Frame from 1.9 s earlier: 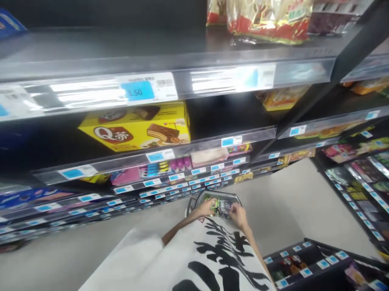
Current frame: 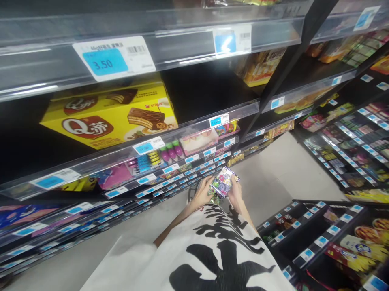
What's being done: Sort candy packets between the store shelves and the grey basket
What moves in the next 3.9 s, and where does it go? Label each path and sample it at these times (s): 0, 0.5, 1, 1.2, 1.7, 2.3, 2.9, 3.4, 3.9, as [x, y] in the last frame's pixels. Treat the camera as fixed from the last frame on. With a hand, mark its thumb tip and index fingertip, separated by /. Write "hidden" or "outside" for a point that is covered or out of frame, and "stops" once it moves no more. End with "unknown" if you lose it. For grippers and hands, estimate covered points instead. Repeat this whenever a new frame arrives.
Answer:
purple and white candy packet: [224, 182] [209, 179] [202, 175] [202, 176] [204, 177] [206, 178] [216, 190] [211, 212] [195, 198]
right hand: [231, 175]/[228, 176] [232, 173]/[223, 174] [227, 177]/[222, 182] [226, 178]/[222, 183] [225, 179]/[218, 182] [225, 181]/[217, 180] [215, 190]/[215, 184] [210, 208]/[210, 208] [205, 194]/[203, 194]

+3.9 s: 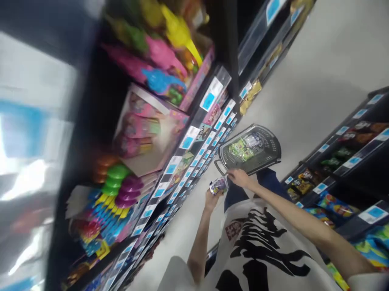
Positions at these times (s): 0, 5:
left hand: [224, 190]/[220, 187] [246, 197]/[248, 195]
right hand: [228, 176]/[225, 175] [269, 158]/[264, 157]

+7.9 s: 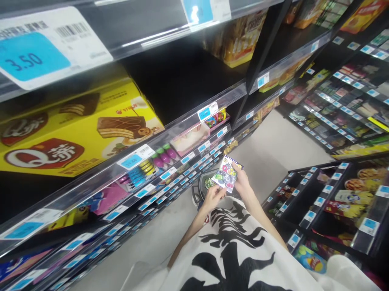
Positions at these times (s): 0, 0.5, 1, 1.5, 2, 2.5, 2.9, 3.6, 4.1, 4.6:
purple and white candy packet: [226, 174] [224, 168] [220, 175] [224, 170] [231, 170] [231, 171] [232, 171] [229, 172] [217, 178] [221, 173]
left hand: [226, 188]/[225, 194] [222, 183]/[221, 187] [218, 183]/[220, 171] [218, 188]/[231, 179] [224, 192]/[235, 185] [224, 193]/[235, 186] [224, 193]/[236, 187] [221, 193]/[234, 186] [216, 192]/[214, 180] [219, 185]/[221, 188]
right hand: [231, 162]/[231, 164] [230, 158]/[228, 159] [227, 156]/[223, 158] [234, 157]/[215, 160] [244, 153]/[223, 152] [243, 155]/[223, 152] [243, 154]/[223, 153] [241, 156]/[221, 158] [227, 165]/[215, 160] [227, 165]/[227, 164]

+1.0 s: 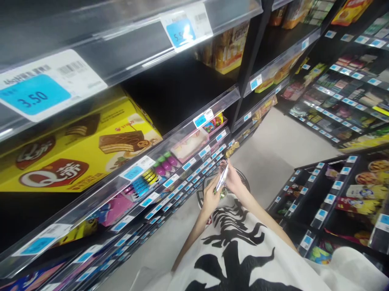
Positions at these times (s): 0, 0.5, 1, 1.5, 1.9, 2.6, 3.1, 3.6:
purple and white candy packet: [221, 179] [225, 174] [231, 173] [231, 175] [232, 175] [230, 176] [219, 183] [222, 177]
left hand: [220, 187]/[221, 175] [220, 192]/[232, 182] [226, 196]/[236, 188] [226, 197]/[236, 190] [226, 198]/[237, 190] [224, 198]/[235, 189] [219, 196]/[215, 184] [221, 190]/[224, 192]
right hand: [226, 160]/[223, 162] [233, 160]/[215, 164] [242, 156]/[221, 156] [241, 157]/[222, 156] [241, 157]/[222, 158] [240, 159]/[220, 163] [227, 169]/[215, 165] [227, 169]/[227, 168]

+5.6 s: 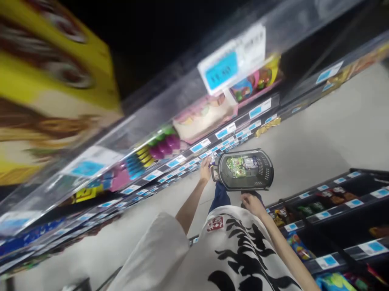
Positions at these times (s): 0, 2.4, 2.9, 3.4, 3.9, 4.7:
right hand: [243, 198]/[240, 199] [214, 162]/[210, 161] [215, 162]/[210, 161] [214, 162]/[210, 162] [233, 186]/[231, 184] [241, 183]/[241, 180]

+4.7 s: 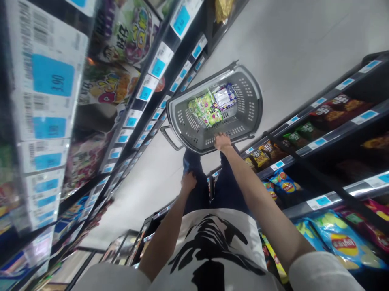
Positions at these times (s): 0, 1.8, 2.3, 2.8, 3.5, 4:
green candy packet: [208, 111] [221, 122] [248, 140] [332, 198] outside hidden
left hand: [195, 177]/[192, 172] [190, 169]/[187, 164] unknown
right hand: [215, 142]/[214, 137] [222, 120]/[223, 122] unknown

